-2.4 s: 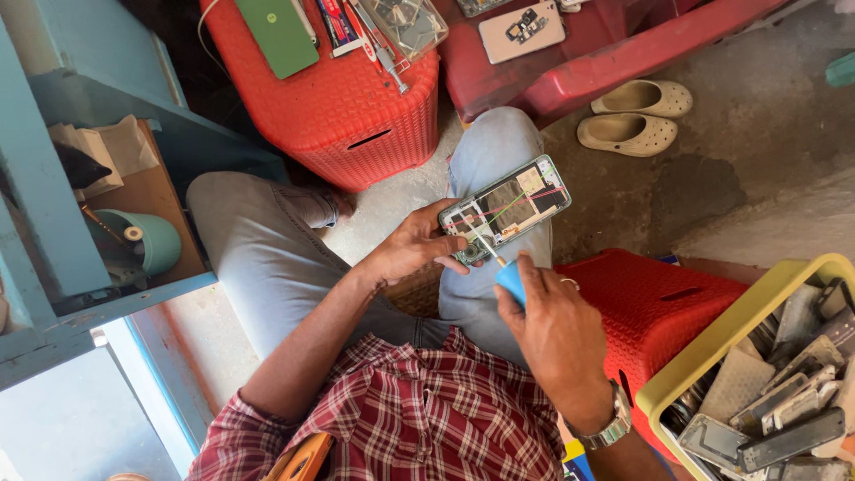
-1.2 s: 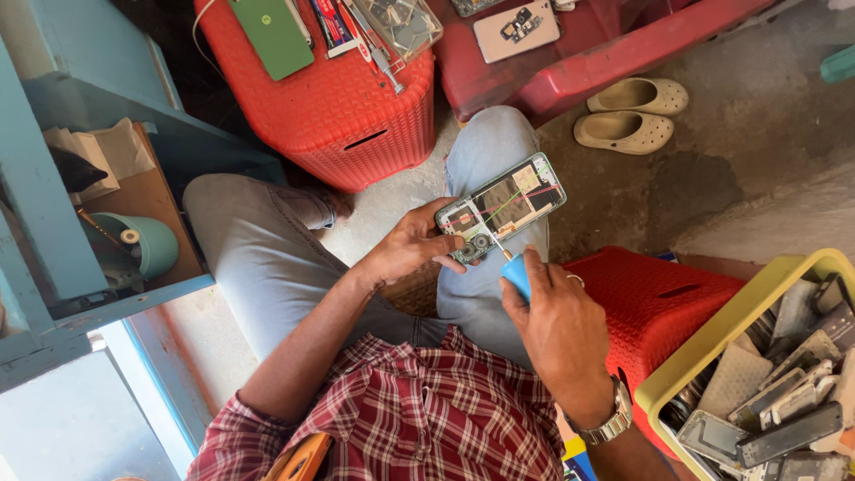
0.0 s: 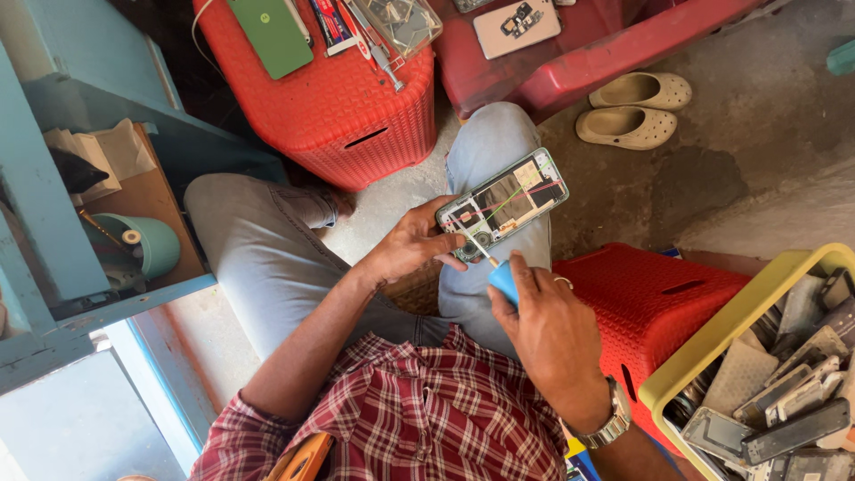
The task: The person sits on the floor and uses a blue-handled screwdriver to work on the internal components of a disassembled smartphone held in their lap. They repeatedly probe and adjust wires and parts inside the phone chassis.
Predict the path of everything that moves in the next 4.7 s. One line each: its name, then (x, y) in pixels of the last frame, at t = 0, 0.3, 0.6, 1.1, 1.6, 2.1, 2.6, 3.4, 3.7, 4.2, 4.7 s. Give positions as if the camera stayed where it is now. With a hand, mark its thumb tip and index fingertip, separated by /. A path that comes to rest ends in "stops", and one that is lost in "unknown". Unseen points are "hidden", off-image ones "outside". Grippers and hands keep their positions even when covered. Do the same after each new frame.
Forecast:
disassembled smartphone chassis: (502, 204) (502, 206) (502, 205) (501, 206) (501, 204) (502, 204) (503, 205) (481, 216) (448, 217) (421, 203) (386, 203)
blue-handled screwdriver tool: (505, 278) (515, 274) (531, 263) (530, 264) (521, 268) (530, 262) (526, 270) (569, 249) (563, 252) (538, 249) (517, 256)
left hand: (462, 237)/(473, 202) (463, 239)/(473, 202) (463, 239)/(473, 203) (462, 240)/(474, 204) (460, 239)/(470, 202) (462, 239)/(472, 201) (463, 239)/(472, 201) (420, 228)/(435, 207) (399, 232)/(407, 223) (377, 230)/(361, 208) (415, 219)/(412, 185)
right hand: (492, 292)/(519, 255) (502, 285)/(528, 249) (518, 273)/(545, 241) (515, 275)/(542, 242) (507, 281)/(535, 244) (516, 274)/(544, 242) (513, 280)/(538, 247) (565, 255)/(566, 225) (561, 258)/(559, 230) (533, 257)/(534, 230) (512, 268)/(517, 231)

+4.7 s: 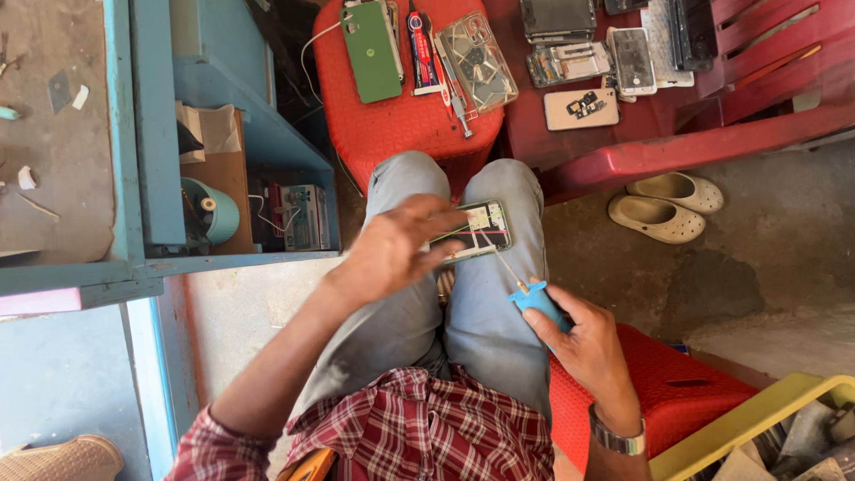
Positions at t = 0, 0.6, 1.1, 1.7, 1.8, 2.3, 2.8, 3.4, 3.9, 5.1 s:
disassembled smartphone chassis: (452, 234) (452, 234) (452, 234) (429, 236) (431, 234) (440, 228) stops
blue-handled screwdriver tool: (534, 303) (553, 327) (555, 302) (514, 289) (514, 289) (512, 280) (509, 274) (495, 274) (498, 271) (501, 267)
left hand: (455, 248)/(459, 218) (454, 286)/(453, 282) (361, 203)/(347, 192) (410, 247)/(392, 219) (416, 245)/(410, 221) (418, 233)/(421, 206) stops
right hand: (528, 313)/(539, 281) (554, 346)/(551, 313) (557, 312)/(554, 289) (506, 293)/(519, 278) (506, 293)/(519, 278) (500, 282)/(518, 266) (495, 276)/(517, 260) (484, 278)/(509, 257) (485, 278)/(512, 254) (489, 274)/(517, 250)

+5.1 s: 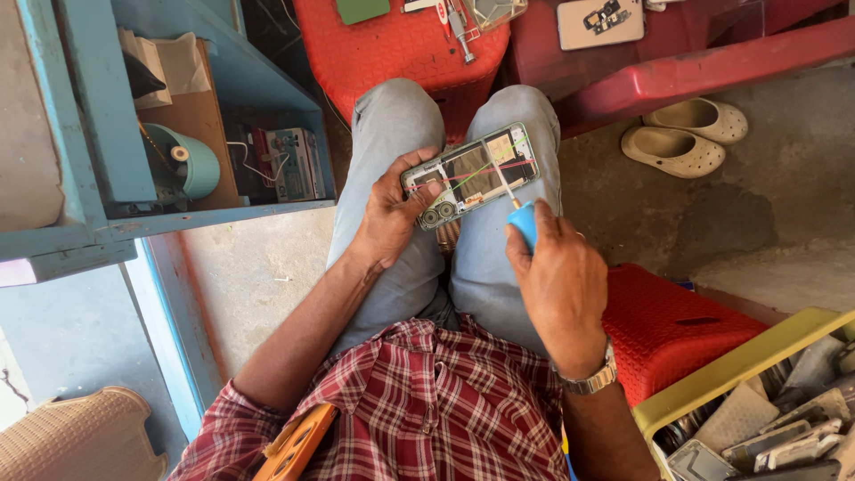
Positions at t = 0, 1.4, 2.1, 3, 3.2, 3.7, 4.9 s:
blue-handled screwdriver tool: (525, 222) (500, 230) (491, 232) (492, 231) (494, 229) (491, 228) (504, 181)
left hand: (437, 185)/(437, 156) (438, 184)/(435, 153) (438, 182)/(434, 153) (438, 182)/(434, 152) (438, 182)/(433, 151) (436, 180)/(433, 151) (427, 155)/(423, 150)
right hand: (512, 230)/(543, 203) (487, 241)/(518, 210) (477, 244)/(511, 210) (479, 242)/(512, 210) (481, 243)/(514, 209) (479, 241)/(511, 209) (496, 180)/(499, 168)

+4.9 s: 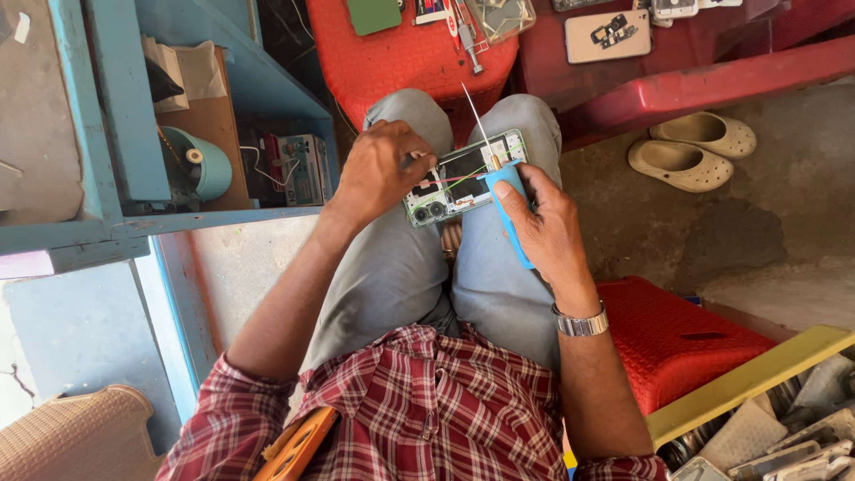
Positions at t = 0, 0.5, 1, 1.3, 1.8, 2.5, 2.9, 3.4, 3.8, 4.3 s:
disassembled smartphone chassis: (464, 179) (462, 178) (465, 174) (462, 173) (457, 176) (457, 176) (457, 176) (457, 176) (457, 176) (444, 174)
blue-handled screwdriver tool: (506, 188) (503, 184) (507, 181) (507, 180) (507, 227) (551, 254) (546, 262) (545, 258) (538, 244) (478, 229)
left hand: (430, 160)/(427, 155) (432, 155)/(429, 155) (425, 147)/(421, 138) (388, 128)/(384, 130) (431, 174)/(445, 145) (401, 143)/(397, 131) (459, 145)/(453, 143) (460, 142)/(452, 138) (413, 126)/(400, 121) (408, 232)/(359, 137)
right hand: (499, 187)/(501, 175) (496, 180)/(501, 169) (502, 179)/(504, 170) (502, 177)/(501, 170) (503, 235)/(510, 215) (553, 263)/(550, 243) (547, 269)/(546, 248) (544, 265)/(544, 246) (532, 250)/(539, 234) (465, 233)/(488, 210)

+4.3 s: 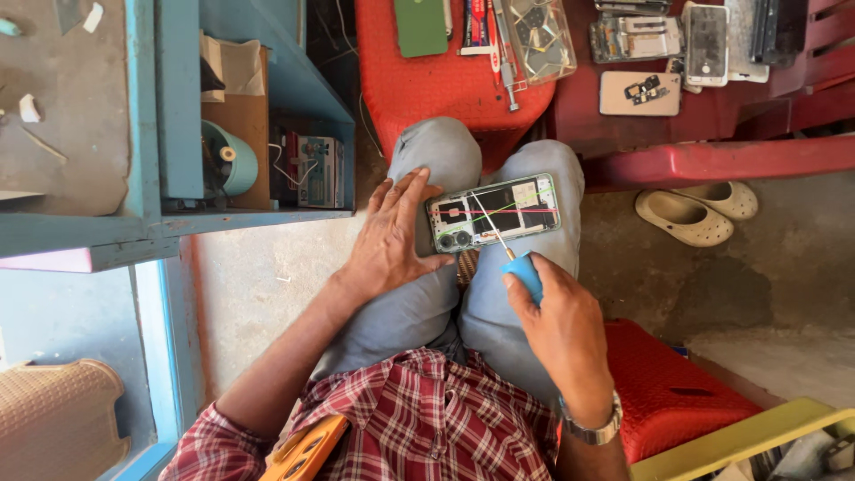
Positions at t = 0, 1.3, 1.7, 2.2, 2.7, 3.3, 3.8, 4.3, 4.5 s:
blue-handled screwdriver tool: (522, 274) (501, 266) (492, 264) (497, 263) (512, 260) (499, 262) (528, 262) (536, 276) (530, 256)
left hand: (447, 262)/(421, 166) (452, 255)/(419, 158) (451, 255)/(420, 158) (448, 252)/(421, 158) (447, 253)/(424, 158) (448, 252)/(426, 158) (446, 251)/(428, 160) (466, 239)/(472, 186) (455, 215)/(464, 201)
right hand: (510, 276)/(534, 256) (487, 270)/(519, 252) (478, 271)/(513, 250) (484, 270)/(518, 249) (498, 265)/(532, 245) (486, 267)/(519, 245) (513, 269)/(550, 246) (521, 284)/(548, 249) (524, 271)/(545, 229)

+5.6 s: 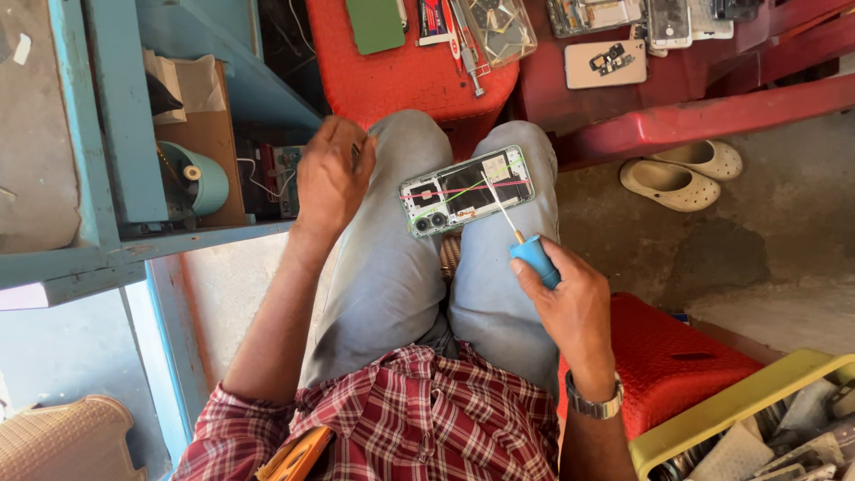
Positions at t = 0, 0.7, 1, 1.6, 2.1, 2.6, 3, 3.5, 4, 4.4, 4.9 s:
blue-handled screwdriver tool: (532, 257) (506, 247) (499, 245) (476, 249) (471, 250) (479, 247) (475, 247) (518, 234) (515, 233) (508, 245) (524, 285)
left hand: (374, 144)/(365, 138) (422, 246)/(391, 156) (422, 247)/(391, 157) (423, 247)/(393, 157) (422, 247)/(392, 158) (423, 247)/(393, 157) (424, 245)/(394, 158) (423, 244)/(395, 157) (424, 243)/(395, 157) (422, 244)/(393, 158) (444, 239)/(442, 196)
right hand: (516, 261)/(533, 238) (493, 251)/(521, 233) (486, 251)/(516, 233) (466, 255)/(497, 234) (458, 259)/(491, 238) (467, 255)/(499, 237) (463, 253)/(496, 234) (502, 240)/(535, 226) (501, 240)/(535, 224) (492, 249)/(519, 231) (511, 293)/(527, 265)

